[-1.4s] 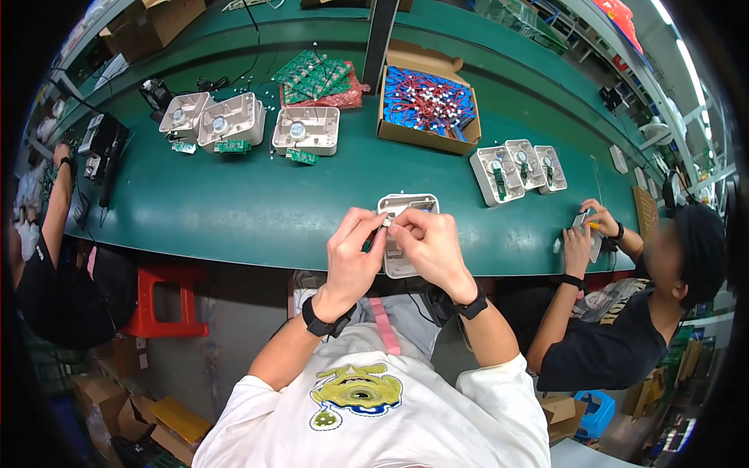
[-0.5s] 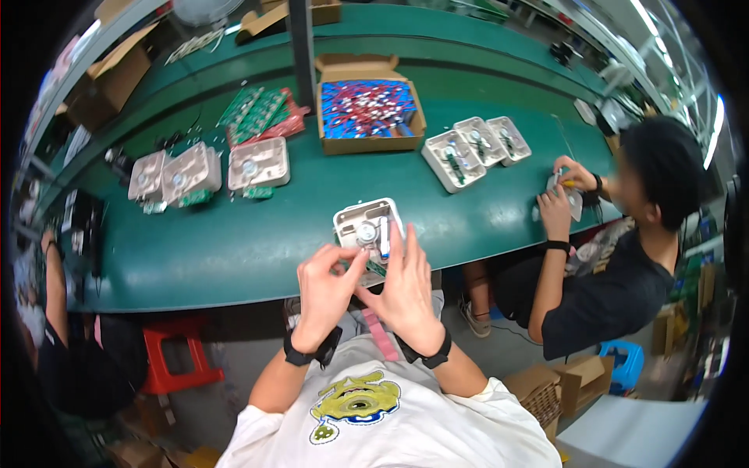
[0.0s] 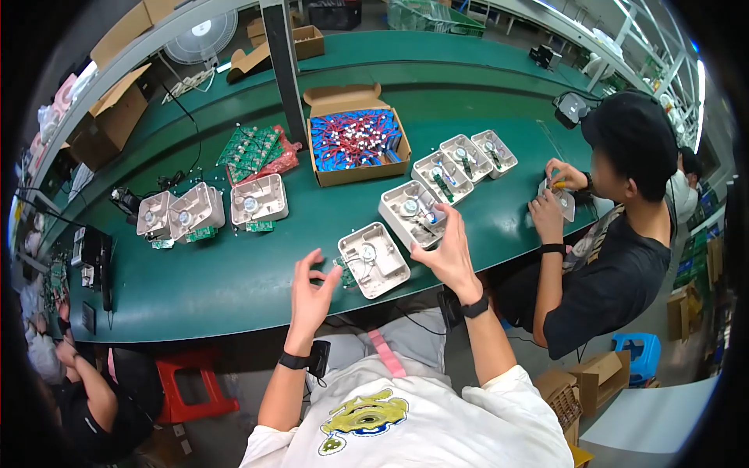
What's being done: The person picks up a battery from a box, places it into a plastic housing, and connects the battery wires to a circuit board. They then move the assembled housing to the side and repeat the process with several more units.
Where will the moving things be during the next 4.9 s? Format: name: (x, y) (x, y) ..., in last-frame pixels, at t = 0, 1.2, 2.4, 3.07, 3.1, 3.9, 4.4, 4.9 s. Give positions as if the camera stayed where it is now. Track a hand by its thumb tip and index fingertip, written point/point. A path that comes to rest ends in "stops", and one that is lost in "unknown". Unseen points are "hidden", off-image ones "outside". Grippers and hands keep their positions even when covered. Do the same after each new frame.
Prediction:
white plastic housing with speaker: (415, 215) (406, 200) stops
small green circuit board: (424, 229) (423, 209) stops
left hand: (337, 270)/(318, 250) (340, 267)/(339, 266) (343, 269)/(339, 266) (344, 270)/(341, 262) stops
right hand: (415, 247)/(441, 204) (365, 260)/(364, 257) (361, 298)/(360, 299) (359, 264)/(358, 249) (357, 263)/(357, 248) (359, 260)/(358, 252) (360, 258)/(364, 250) (355, 258)/(355, 244)

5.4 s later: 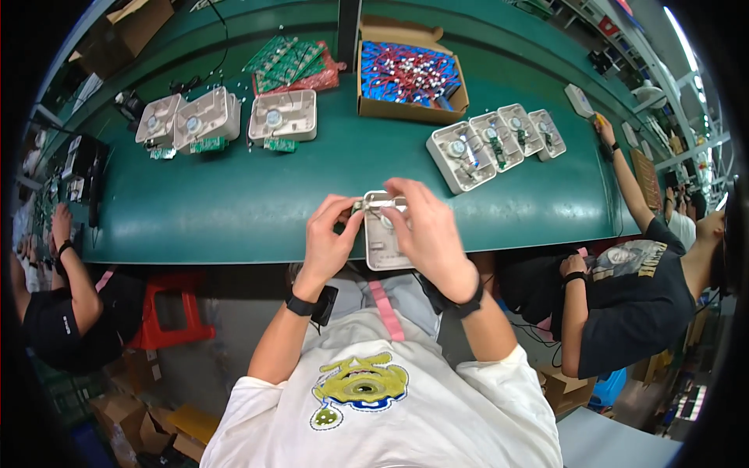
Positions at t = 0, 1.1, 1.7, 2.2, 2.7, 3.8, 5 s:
small green circuit board: (358, 207) (357, 210) (357, 210) (361, 212) (368, 213) (377, 218) (370, 213)
blue battery with wires: hidden (435, 75) (425, 192) (411, 202) hidden hidden (398, 238)
left hand: (361, 213)/(360, 201) (360, 214)/(359, 205) (359, 215)/(359, 205) (361, 216)/(364, 207) (368, 216)/(368, 205) (371, 227)/(377, 214) (369, 218)/(373, 206)
right hand: (398, 201)/(399, 186) (455, 33)/(454, 35) (444, 150)/(438, 138) (420, 176)/(416, 173) (378, 224)/(381, 220) (389, 222)/(390, 221) (405, 245)/(410, 215)

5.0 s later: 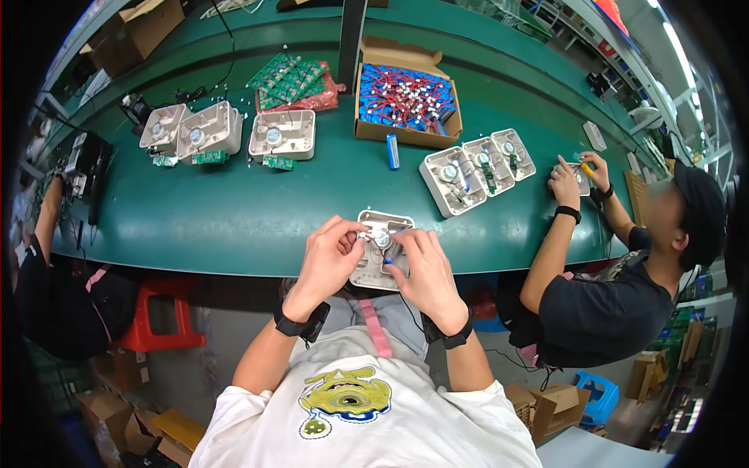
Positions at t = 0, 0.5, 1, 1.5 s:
small green circuit board: (362, 236) (353, 237) (367, 275) (381, 287)
blue battery with wires: (387, 261) (402, 245) (391, 232) (382, 237)
left hand: (360, 241)/(365, 230) (356, 241)/(356, 232) (363, 264)/(357, 256) (372, 276)/(362, 272)
right hand: (394, 268)/(399, 239) (395, 258)/(403, 232) (396, 248)/(406, 239) (366, 303)/(401, 249)

